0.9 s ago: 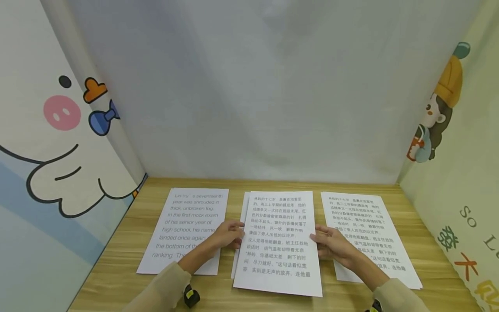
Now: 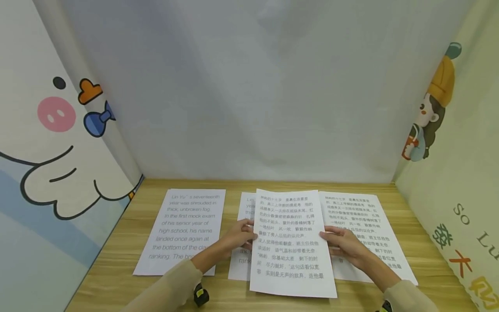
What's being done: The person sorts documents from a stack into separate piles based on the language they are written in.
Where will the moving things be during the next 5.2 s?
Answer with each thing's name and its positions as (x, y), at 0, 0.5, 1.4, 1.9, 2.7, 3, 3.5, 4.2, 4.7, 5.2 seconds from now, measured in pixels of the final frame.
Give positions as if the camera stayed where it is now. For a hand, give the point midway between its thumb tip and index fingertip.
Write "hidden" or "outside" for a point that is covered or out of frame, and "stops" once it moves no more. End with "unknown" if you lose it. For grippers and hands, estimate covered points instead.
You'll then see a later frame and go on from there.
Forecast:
sheet of paper with Chinese text: (291, 241) (307, 240) (331, 235) (347, 230) (362, 231) (362, 234) stops
left hand: (254, 227) (269, 225) (293, 222) (306, 216) (320, 217) (321, 223) (314, 221) (277, 211) (238, 220) (232, 230)
right hand: (314, 226) (328, 228) (353, 224) (370, 217) (381, 219) (380, 221) (384, 222) (360, 221) (337, 227) (308, 232)

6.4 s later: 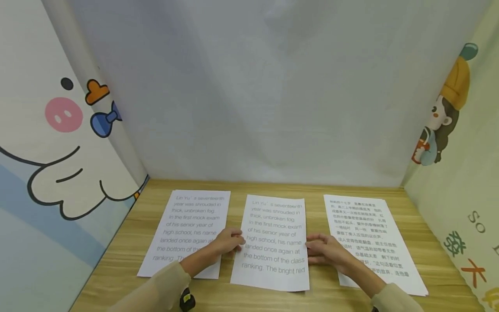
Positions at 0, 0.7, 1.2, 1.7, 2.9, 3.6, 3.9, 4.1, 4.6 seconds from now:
sheet of paper with English text: (273, 240) (276, 236) (274, 241) (265, 235) (235, 232) (212, 227) (203, 226) (198, 227) (193, 231)
left hand: (240, 232) (238, 230) (237, 232) (229, 229) (201, 227) (180, 222) (172, 220) (169, 220) (166, 224)
right hand: (299, 236) (304, 237) (301, 239) (294, 236) (265, 225) (244, 223) (235, 222) (231, 222) (224, 226)

